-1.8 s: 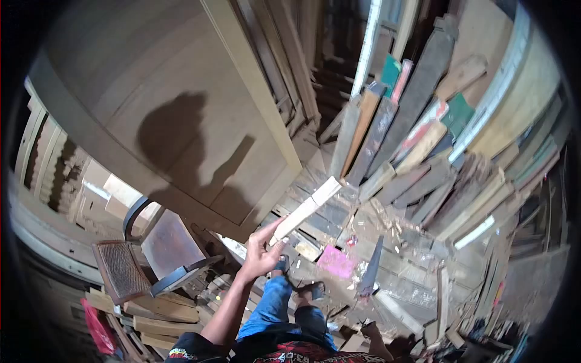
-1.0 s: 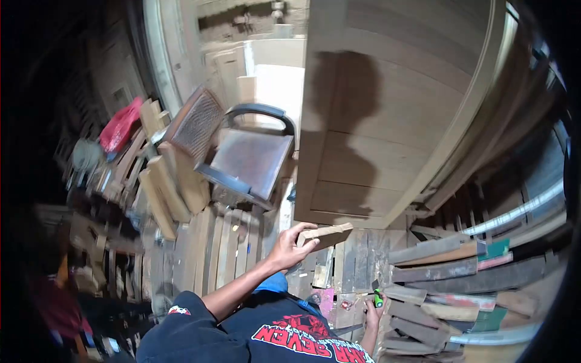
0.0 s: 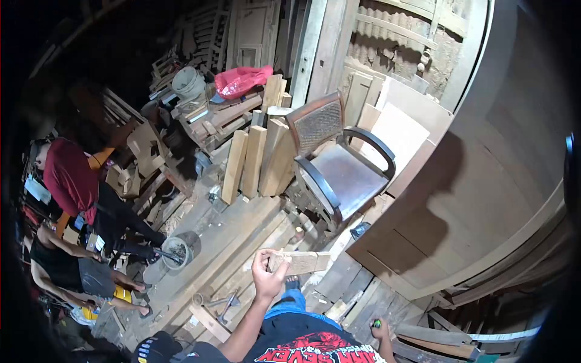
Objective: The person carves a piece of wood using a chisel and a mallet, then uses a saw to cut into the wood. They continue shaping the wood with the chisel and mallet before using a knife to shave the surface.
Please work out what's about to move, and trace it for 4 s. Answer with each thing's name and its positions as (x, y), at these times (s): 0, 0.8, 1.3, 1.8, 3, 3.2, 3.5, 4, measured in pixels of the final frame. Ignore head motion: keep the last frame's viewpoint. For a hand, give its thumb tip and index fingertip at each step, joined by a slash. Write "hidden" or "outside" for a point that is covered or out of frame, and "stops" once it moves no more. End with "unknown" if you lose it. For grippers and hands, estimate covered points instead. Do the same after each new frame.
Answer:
short pale wooden plank: (300, 263) (217, 253) (285, 210) (316, 196) (336, 196) (342, 197) (342, 198) (375, 250)
chisel with green and black handle: (377, 323) (379, 247) (364, 228) (381, 228) (369, 212) (358, 203) (349, 207) (381, 258)
left hand: (288, 260)/(277, 253) (226, 249)/(217, 247) (279, 216)/(271, 210) (313, 198)/(309, 190) (332, 199)/(334, 194) (339, 200)/(343, 194) (345, 195)/(347, 187) (284, 173)/(286, 169)
right hand: (371, 323)/(374, 319) (374, 253)/(377, 246) (358, 230)/(362, 226) (375, 230)/(380, 229) (360, 212)/(365, 204) (351, 204)/(350, 195) (351, 208)/(349, 202) (377, 258)/(383, 256)

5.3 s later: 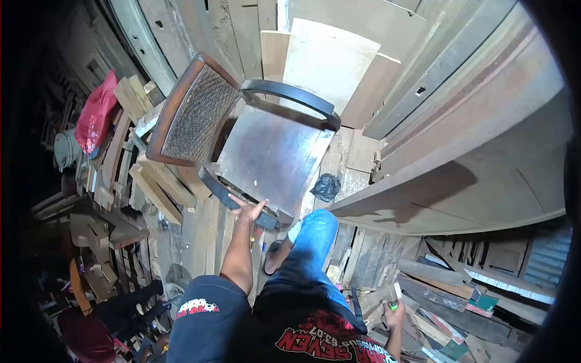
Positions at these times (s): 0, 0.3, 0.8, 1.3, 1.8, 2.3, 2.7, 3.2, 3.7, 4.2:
short pale wooden plank: (390, 293) (393, 273) (380, 261) (331, 118) (336, 89) (383, 81) (399, 72) (376, 64) (315, 61) (340, 65)
chisel with green and black handle: (392, 307) (398, 288) (408, 281) (364, 158) (350, 109) (371, 89) (385, 80) (372, 77) (334, 74) (355, 81)
left hand: (267, 201)/(228, 195) (261, 206)/(228, 196) (255, 224)/(235, 205) (260, 190)/(251, 176) (280, 80)/(270, 74) (285, 85)/(279, 83) (286, 87)/(280, 83) (287, 81)/(282, 72) (292, 64)/(290, 61) (283, 77)/(278, 78)
right hand: (385, 303)/(391, 300) (391, 286)/(400, 280) (390, 276)/(398, 256) (340, 145)/(354, 127) (339, 99)/(350, 92) (380, 83)/(387, 86) (400, 74)/(399, 80) (380, 65)/(385, 70) (321, 67)/(327, 62) (343, 72)/(350, 70)

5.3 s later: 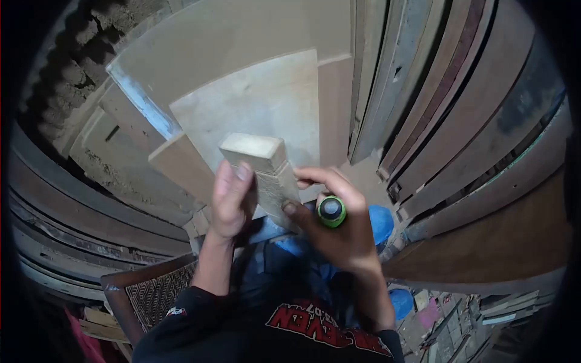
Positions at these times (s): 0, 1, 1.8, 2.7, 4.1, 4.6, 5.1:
short pale wooden plank: (265, 177) (301, 195) hidden hidden (316, 232) hidden hidden
chisel with green and black handle: (330, 210) (406, 210) (363, 233) (376, 234) (405, 247) (363, 238) (374, 244)
left hand: (232, 158)/(262, 141) (285, 180)/(266, 133) (317, 182)/(307, 161) (325, 199)/(312, 186) (326, 194)/(299, 203) (324, 191)/(297, 200) (323, 187)/(296, 196)
right hand: (296, 204)/(305, 176) (484, 223)/(454, 184) (438, 246)/(416, 247) (447, 271)/(438, 267) (443, 282)/(441, 272) (450, 259)/(437, 268) (451, 262)/(437, 263)

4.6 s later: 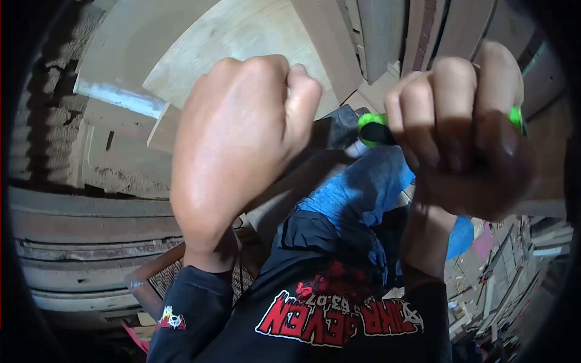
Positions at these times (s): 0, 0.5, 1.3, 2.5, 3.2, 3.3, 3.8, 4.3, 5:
short pale wooden plank: hidden hidden (287, 142) (298, 153) (478, 103) (482, 71) (482, 171) (428, 216) (430, 202)
chisel with green and black handle: (381, 130) (396, 123) (380, 114) hidden (515, 204) (510, 183) (504, 289) (487, 274) (464, 239)
left hand: (291, 72)/(262, 101) (289, 68)/(261, 97) (276, 69)/(248, 95) (309, 121)/(266, 121) (496, 83)/(494, 40) (497, 60)/(490, 24) (494, 163)/(499, 140) (433, 212)/(448, 198) (435, 209)/(428, 205)
right hand: (534, 143)/(516, 165) (549, 135)/(521, 147) (540, 123)/(511, 94) unknown

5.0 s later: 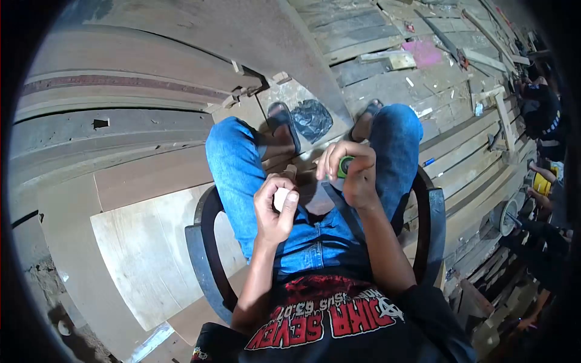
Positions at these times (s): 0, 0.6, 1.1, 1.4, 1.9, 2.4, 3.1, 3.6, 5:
short pale wooden plank: (286, 189) (308, 188) (298, 188) (293, 187) (291, 195) (289, 195) (283, 196) (291, 192) (295, 190)
chisel with green and black handle: (340, 167) (354, 172) (344, 169) (337, 176) (346, 182) (329, 185) (345, 170) (336, 176) (347, 181)
left hand: (295, 187)/(291, 190) (302, 192)/(305, 196) (285, 188)/(293, 196) (285, 189)/(293, 195) (279, 188)/(289, 196) (280, 190)/(290, 199) (258, 186)/(271, 196) (276, 186)/(287, 196) (280, 182)/(288, 195)
right hand: (361, 161)/(339, 177) (350, 169)/(365, 182) (354, 183)/(364, 192) (324, 189)/(347, 193) (373, 219)/(373, 215) (330, 208)/(349, 204) (360, 205)/(374, 203) (320, 193)/(349, 192) (327, 196)/(351, 196)

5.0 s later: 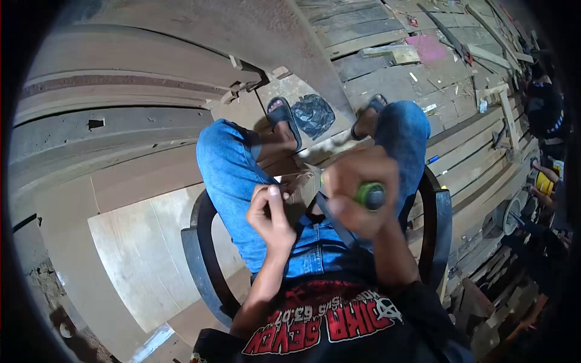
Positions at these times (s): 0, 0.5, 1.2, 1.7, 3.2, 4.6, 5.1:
short pale wooden plank: (294, 192) (285, 189) (286, 186) (294, 194) (306, 185) (304, 192) (315, 197)
chisel with green and black handle: (350, 186) (332, 182) (324, 185) (331, 172) (370, 177) (347, 173) (362, 168)
left hand: (278, 185)/(286, 197) (276, 181)/(280, 194) (290, 189)/(290, 198) (287, 196)/(290, 204) (283, 168)/(290, 187) (296, 177)/(299, 189) (308, 179)/(308, 193)
right hand: (327, 203)/(353, 202) (309, 196)/(340, 194) (301, 195)/(328, 190) (303, 180)/(331, 175) (346, 187)/(368, 189) (321, 181)/(341, 180) (333, 166)/(355, 173)

